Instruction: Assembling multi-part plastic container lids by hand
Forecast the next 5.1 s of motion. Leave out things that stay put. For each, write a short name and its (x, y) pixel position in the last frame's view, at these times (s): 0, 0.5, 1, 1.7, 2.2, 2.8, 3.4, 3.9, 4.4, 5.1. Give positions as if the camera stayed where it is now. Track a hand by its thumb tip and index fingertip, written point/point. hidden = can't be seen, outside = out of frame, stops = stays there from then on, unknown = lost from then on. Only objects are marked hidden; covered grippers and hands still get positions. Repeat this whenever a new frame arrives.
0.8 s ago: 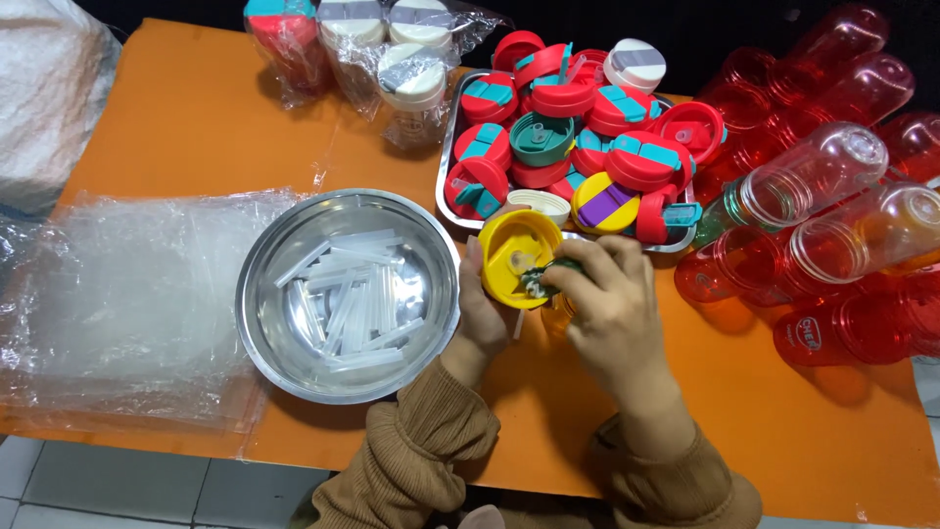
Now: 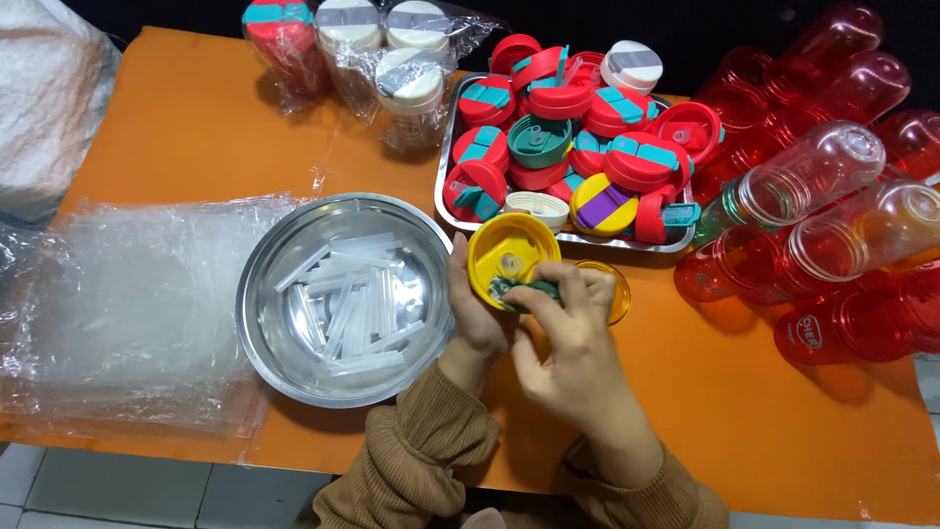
yellow plastic lid: (513, 260) (523, 267) (518, 260) (537, 274) (546, 293) (519, 264) (532, 275) (530, 267) (518, 273) (499, 266)
green and white cloth: (526, 292) (520, 298) (540, 294) (588, 251) (599, 204) (525, 292) (543, 262) (561, 230) (567, 245) (564, 285)
left hand: (458, 237)/(521, 228) (469, 245)/(525, 231) (464, 254)/(500, 208) (495, 246)/(532, 223) (510, 235)/(571, 251) (454, 238)/(517, 220) (487, 262)/(534, 230) (477, 235)/(536, 219) (462, 232)/(511, 221) (436, 245)/(486, 221)
right hand: (525, 329)/(507, 296) (516, 323)/(497, 299) (525, 308)/(521, 300) (564, 265)/(563, 268) (544, 263)/(546, 256) (522, 319)/(515, 305) (539, 259)/(529, 249) (563, 243)/(539, 236) (566, 248)/(557, 245) (547, 290)/(545, 287)

